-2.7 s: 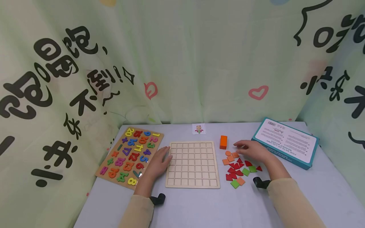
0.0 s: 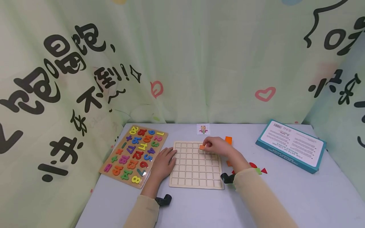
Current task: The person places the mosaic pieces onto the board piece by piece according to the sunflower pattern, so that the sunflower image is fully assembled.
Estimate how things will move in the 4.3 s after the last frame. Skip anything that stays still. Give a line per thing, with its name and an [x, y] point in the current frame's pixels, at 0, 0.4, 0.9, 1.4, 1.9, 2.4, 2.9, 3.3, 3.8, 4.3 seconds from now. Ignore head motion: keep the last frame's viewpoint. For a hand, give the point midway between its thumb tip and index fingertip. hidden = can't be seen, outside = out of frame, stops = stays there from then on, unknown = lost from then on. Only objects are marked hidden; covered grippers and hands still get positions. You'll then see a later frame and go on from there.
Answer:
orange square tile: [202, 147] [197, 149] stops
right hand: [208, 148] [202, 149] [202, 149] [201, 149] [200, 149] [200, 149] [218, 149] [243, 157] [247, 160] [247, 161]

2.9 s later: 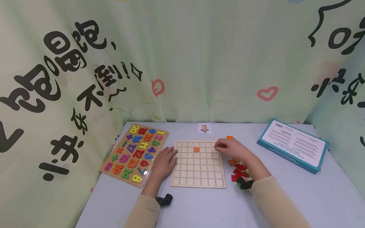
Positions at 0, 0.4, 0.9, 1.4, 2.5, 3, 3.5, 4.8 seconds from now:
red triangle tile: [245, 162] [245, 162] [245, 162] [244, 160] [236, 152] [215, 150] [199, 148] [192, 149]
right hand: [219, 149] [244, 156] [249, 160] [248, 160] [241, 154] [220, 151] [205, 148] [197, 149]

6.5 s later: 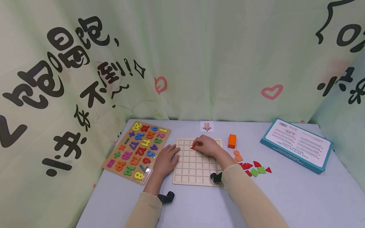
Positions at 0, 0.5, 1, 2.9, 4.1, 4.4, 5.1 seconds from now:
red triangle tile: [249, 165] [249, 165] [249, 165] [249, 161] [218, 145] [210, 144] [205, 147]
right hand: [199, 146] [205, 143] [231, 148] [251, 160] [221, 145] [214, 144] [209, 147]

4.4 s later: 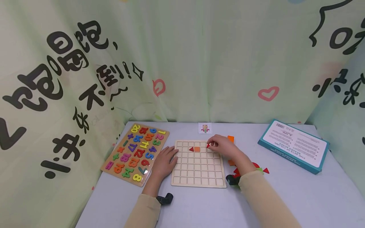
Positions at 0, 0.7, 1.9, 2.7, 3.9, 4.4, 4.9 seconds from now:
right hand: [212, 145] [207, 148] [207, 148] [207, 147] [241, 156] stops

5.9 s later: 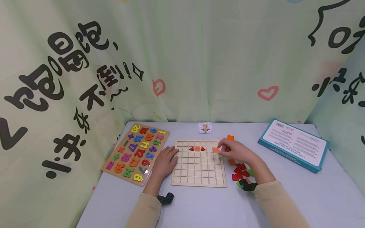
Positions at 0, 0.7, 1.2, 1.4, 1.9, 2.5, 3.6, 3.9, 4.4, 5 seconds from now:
orange square tile: [216, 150] [196, 153] [192, 154] stops
right hand: [223, 151] [202, 152] [198, 153] [198, 153] [197, 153] [197, 153] [229, 149] [236, 150] stops

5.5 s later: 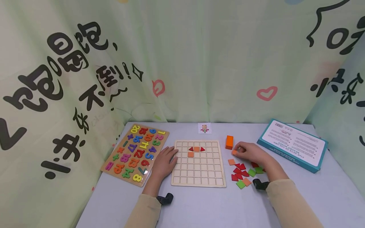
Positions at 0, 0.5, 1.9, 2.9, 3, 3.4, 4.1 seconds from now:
orange round tile: [234, 152] [229, 151] [199, 154] stops
right hand: [237, 152] [233, 152] [202, 153] [201, 154] [201, 153] [203, 153] [228, 154]

